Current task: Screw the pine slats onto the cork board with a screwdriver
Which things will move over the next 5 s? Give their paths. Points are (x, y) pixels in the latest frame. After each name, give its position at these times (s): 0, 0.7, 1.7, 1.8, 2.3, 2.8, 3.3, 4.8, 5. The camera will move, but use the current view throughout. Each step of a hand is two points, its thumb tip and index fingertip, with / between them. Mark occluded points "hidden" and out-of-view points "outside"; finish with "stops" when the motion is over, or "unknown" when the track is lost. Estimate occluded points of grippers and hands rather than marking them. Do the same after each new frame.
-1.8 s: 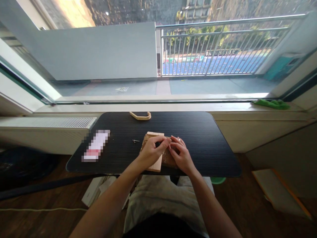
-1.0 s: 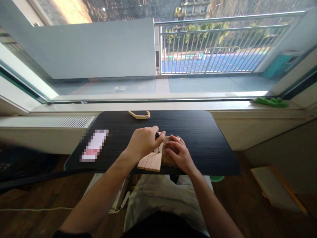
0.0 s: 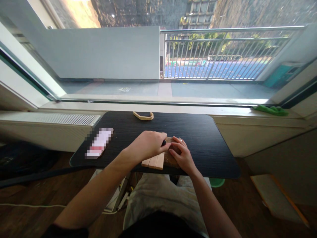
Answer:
left hand: (169, 144)/(162, 143) (170, 145)/(162, 143) (167, 148)/(165, 143) (167, 149)/(165, 144) (169, 139)/(157, 138) (169, 143)/(158, 139) (170, 144)/(159, 139) (167, 146)/(166, 148) (168, 143)/(163, 143)

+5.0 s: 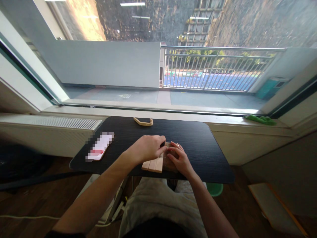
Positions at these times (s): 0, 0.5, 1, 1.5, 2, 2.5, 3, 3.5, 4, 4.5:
small black-handled screwdriver: (162, 144) hidden hidden hidden hidden (160, 144) (160, 150) (161, 149) (163, 144) (161, 146)
left hand: (167, 147)/(162, 147) (166, 142)/(156, 144) (165, 144)/(157, 144) (166, 146)/(158, 144) (165, 147)/(162, 146) (167, 147)/(154, 144) (163, 151)/(154, 150) (162, 151)/(157, 148) (162, 148)/(160, 144) (167, 148)/(159, 143)

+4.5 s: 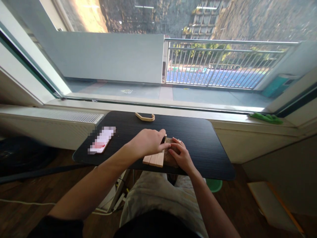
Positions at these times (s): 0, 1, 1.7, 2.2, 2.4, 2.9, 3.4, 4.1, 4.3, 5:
small black-handled screwdriver: (163, 141) (167, 140) (168, 140) (169, 139) (171, 137) (167, 139) (166, 141) (166, 148) (166, 148) (168, 151)
left hand: (168, 143)/(160, 138) (174, 140)/(162, 140) (156, 124)/(154, 131) (164, 144)/(160, 137) (164, 147)/(160, 137) (164, 147)/(160, 139) stops
right hand: (170, 150)/(168, 146) (170, 150)/(170, 146) (165, 136)/(159, 135) (169, 131)/(171, 147) (171, 128)/(173, 143) (169, 131)/(167, 145) (172, 130)/(169, 143) (169, 148)/(174, 155) (172, 147)/(177, 157) (180, 156)/(180, 160)

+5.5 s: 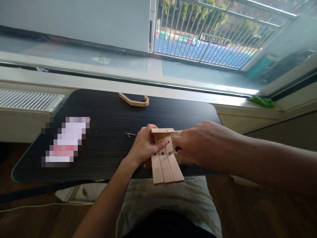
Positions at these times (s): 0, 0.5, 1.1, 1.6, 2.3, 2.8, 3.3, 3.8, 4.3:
small black-handled screwdriver: (176, 149) (173, 153) (173, 152) (171, 149) (168, 145) (167, 144) (171, 147) stops
left hand: (165, 142)/(158, 133) (165, 141)/(159, 132) (160, 141)/(157, 127) (165, 144)/(168, 138) (173, 146)/(164, 148) (174, 140)/(156, 141) (178, 145)/(163, 146) (176, 146)/(164, 145) (175, 147)/(165, 142)
right hand: (182, 149)/(186, 150) (184, 151)/(189, 157) (178, 150)/(178, 153) (170, 142)/(164, 137) (179, 129)/(178, 122) (178, 133)/(177, 132) stops

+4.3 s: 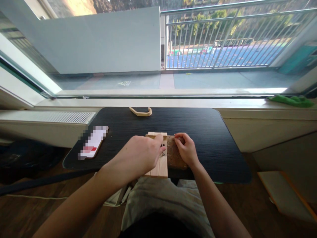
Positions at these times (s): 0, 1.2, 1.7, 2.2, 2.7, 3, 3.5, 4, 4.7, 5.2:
left hand: (163, 147)/(157, 143) (164, 141)/(152, 144) (163, 144)/(153, 143) (163, 144)/(160, 144) (170, 141)/(164, 145) (174, 144)/(167, 144) (170, 146)/(164, 145) (169, 145)/(168, 146) (167, 145)/(163, 142) (164, 146)/(163, 145)

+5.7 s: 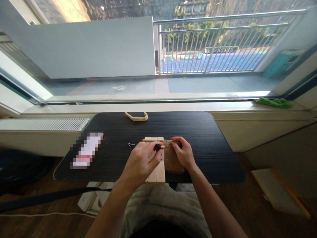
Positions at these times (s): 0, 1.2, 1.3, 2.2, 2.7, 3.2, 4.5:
left hand: (160, 151)/(163, 148) (160, 150)/(161, 146) (159, 150)/(161, 145) (163, 155)/(168, 148) (163, 152)/(163, 146) (162, 153)/(166, 147) (163, 153)/(170, 150)

